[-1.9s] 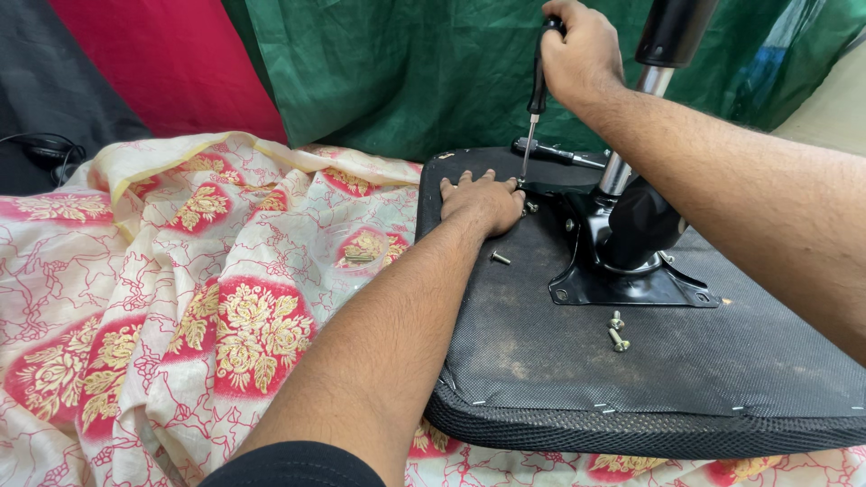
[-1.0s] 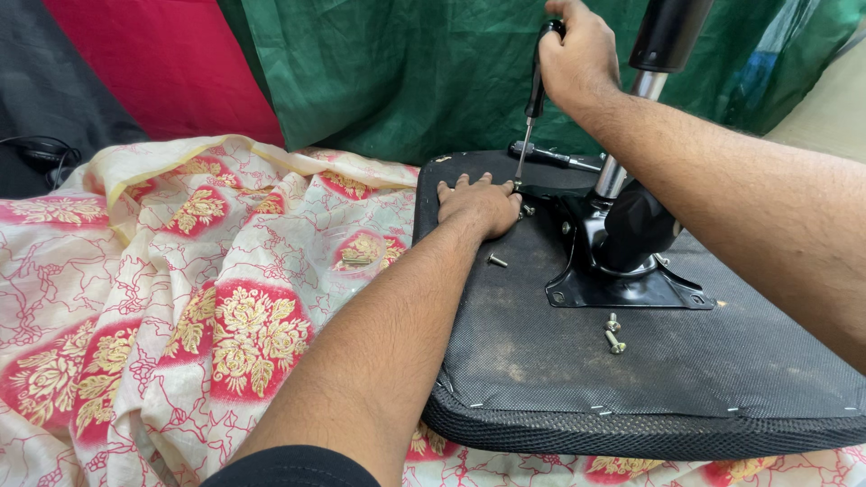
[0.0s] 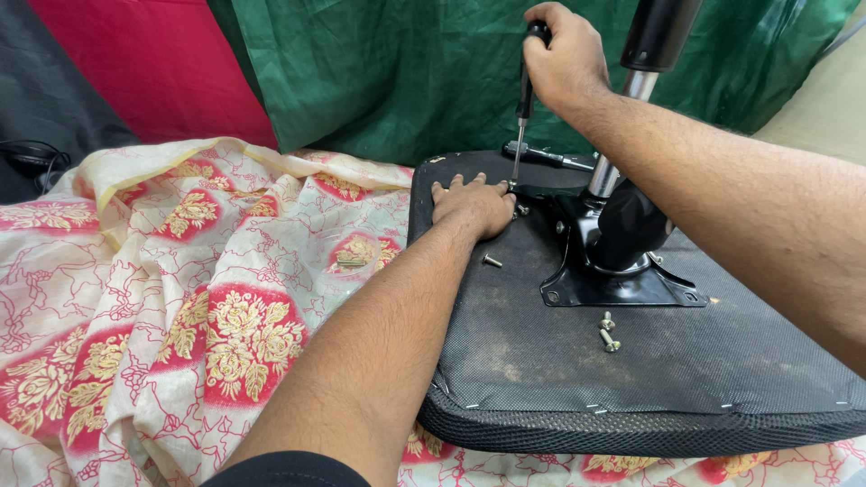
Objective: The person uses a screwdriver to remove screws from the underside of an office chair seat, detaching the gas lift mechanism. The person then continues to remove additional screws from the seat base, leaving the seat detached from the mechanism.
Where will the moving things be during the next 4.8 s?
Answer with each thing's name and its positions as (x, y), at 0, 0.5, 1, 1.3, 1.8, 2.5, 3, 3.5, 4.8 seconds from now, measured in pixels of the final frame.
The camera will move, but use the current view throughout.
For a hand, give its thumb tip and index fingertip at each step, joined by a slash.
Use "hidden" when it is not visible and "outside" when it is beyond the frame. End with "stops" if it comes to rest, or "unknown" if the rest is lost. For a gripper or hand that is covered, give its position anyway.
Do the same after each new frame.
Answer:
left hand: (510, 197)/(505, 185) (511, 197)/(506, 184) (511, 197)/(506, 185) (511, 197)/(505, 184) (510, 197)/(505, 185) (510, 197)/(508, 174) (513, 187)/(508, 180) (512, 189)/(521, 183) (509, 179)/(506, 180)
right hand: (530, 39)/(533, 13) (530, 39)/(532, 19) (538, 38)/(540, 5) (524, 43)/(535, 24) (523, 50)/(534, 21) (536, 60)/(528, 33) (540, 50)/(535, 30) (542, 46)/(536, 25) unknown

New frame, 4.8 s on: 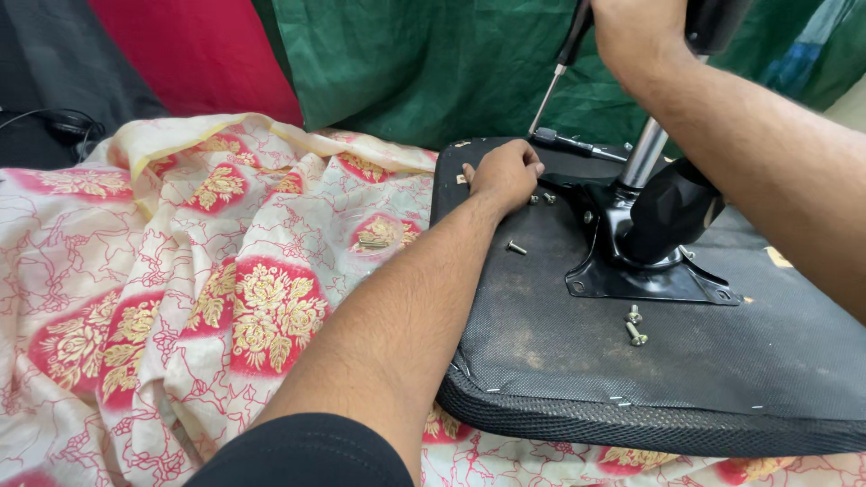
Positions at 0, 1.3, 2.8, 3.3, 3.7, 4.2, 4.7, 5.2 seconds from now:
large black-handled screwdriver: hidden (770, 114) (776, 112) (778, 110) (774, 114) (800, 109) outside (775, 279)
left hand: (538, 165)/(535, 166) (563, 186)/(547, 179) (562, 190)/(545, 179) (562, 189)/(545, 180) (561, 189)/(545, 180) (564, 180)/(545, 172) stops

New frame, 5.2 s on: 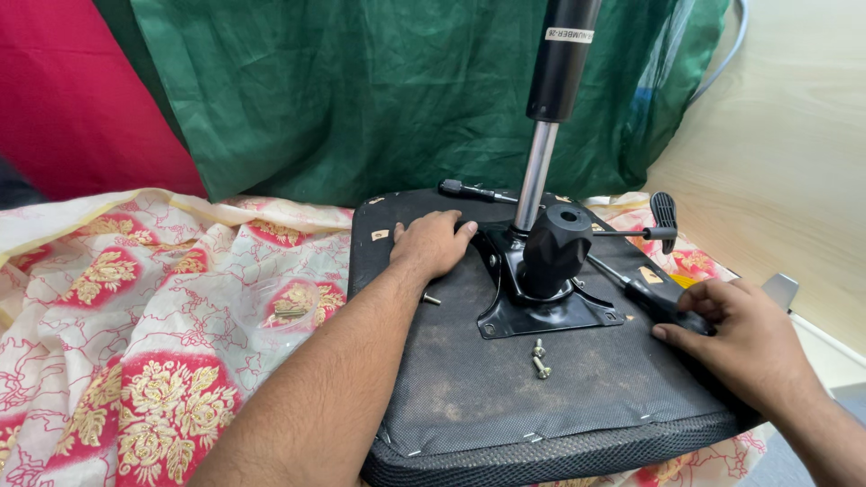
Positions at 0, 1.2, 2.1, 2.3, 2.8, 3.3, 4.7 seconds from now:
chair gas lift mechanism with black mounting plate: (544, 254) (545, 255) (530, 182) (437, 156) (220, 208) (154, 252) (145, 283)
left hand: (472, 224)/(457, 215) (451, 212)/(452, 217) (411, 173)/(438, 183) (352, 164)/(395, 172) (143, 222)/(192, 210) (88, 263)/(146, 248) (96, 281)/(103, 270)
right hand: (659, 335)/(692, 316) (515, 131)/(537, 133) (525, 31)/(541, 48) (428, 24)/(446, 41) (141, 31)/(169, 50) (51, 102)/(83, 90) (91, 176)/(104, 170)

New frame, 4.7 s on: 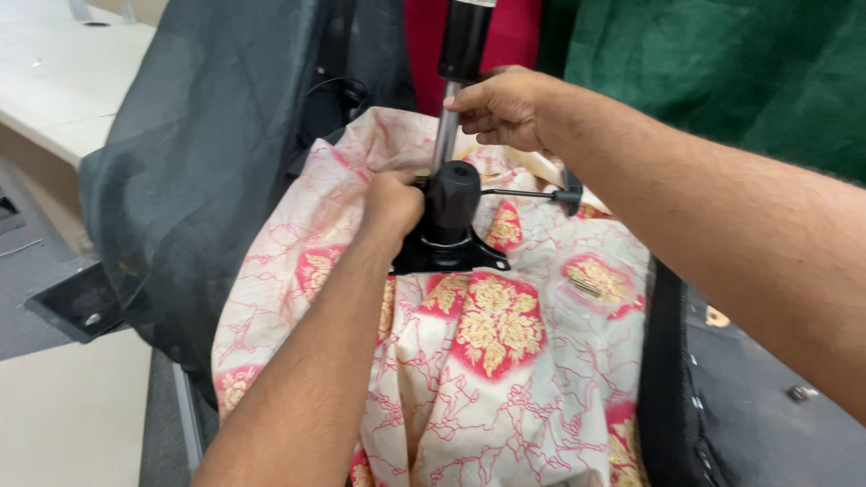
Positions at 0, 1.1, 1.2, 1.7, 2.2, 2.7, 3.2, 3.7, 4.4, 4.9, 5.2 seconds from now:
black-handled screwdriver: hidden (838, 219) (860, 224) outside outside outside outside outside outside outside outside
chair gas lift mechanism with black mounting plate: (449, 206) (557, 208) stops
left hand: (410, 187)/(415, 179) (839, 249)/(811, 221) (851, 260)/(820, 230) (864, 278)/(826, 262) (840, 277)/(805, 261) stops
right hand: (449, 101)/(455, 97) (838, 230)/(855, 184) (836, 234)/(852, 189) outside outside outside outside outside outside outside outside

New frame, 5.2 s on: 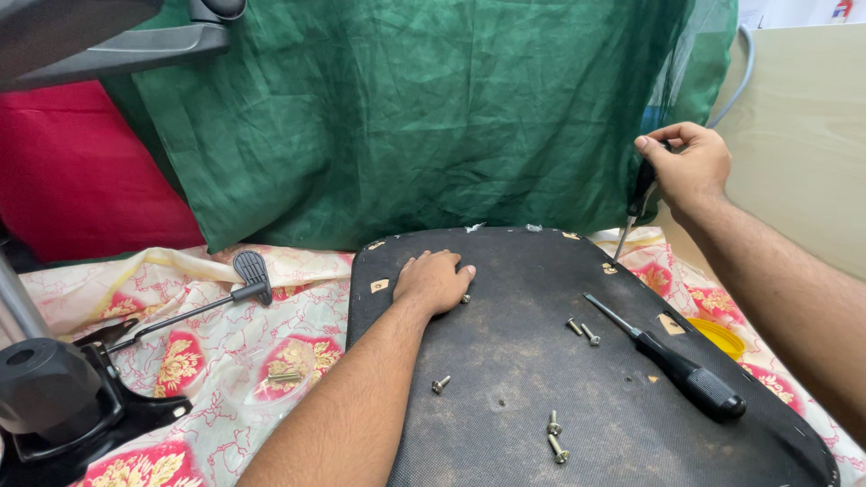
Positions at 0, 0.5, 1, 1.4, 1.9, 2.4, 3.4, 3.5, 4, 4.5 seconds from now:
right hand: (643, 142)/(655, 140) (656, 145)/(657, 140) (670, 153)/(678, 133) (657, 149)/(670, 138) (658, 150)/(672, 146) (654, 151)/(674, 144) (669, 151)/(680, 138) (663, 150)/(682, 142) (659, 150)/(675, 139) (645, 155)/(662, 141)

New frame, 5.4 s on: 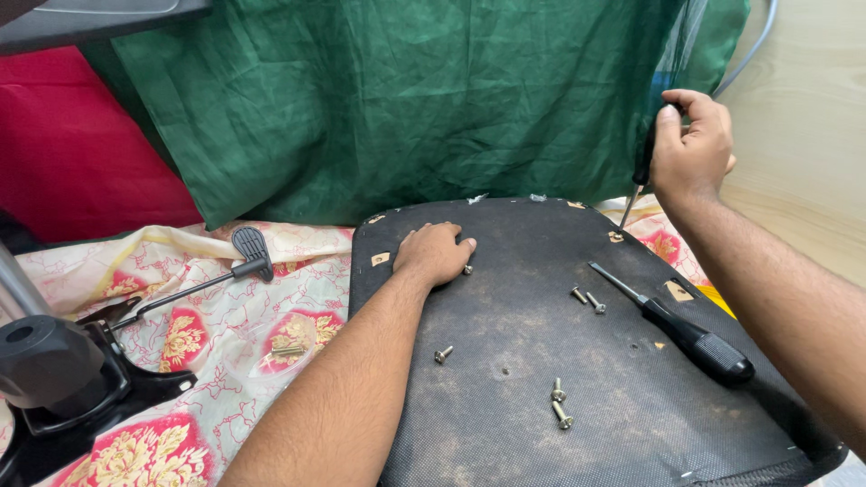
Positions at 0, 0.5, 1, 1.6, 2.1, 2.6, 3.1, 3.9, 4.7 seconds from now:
right hand: (667, 112)/(670, 98) (676, 116)/(685, 93) (679, 112)/(689, 93) (681, 115)/(686, 95) (679, 114)/(694, 92) (675, 113)/(689, 95) (663, 115)/(681, 92) stops

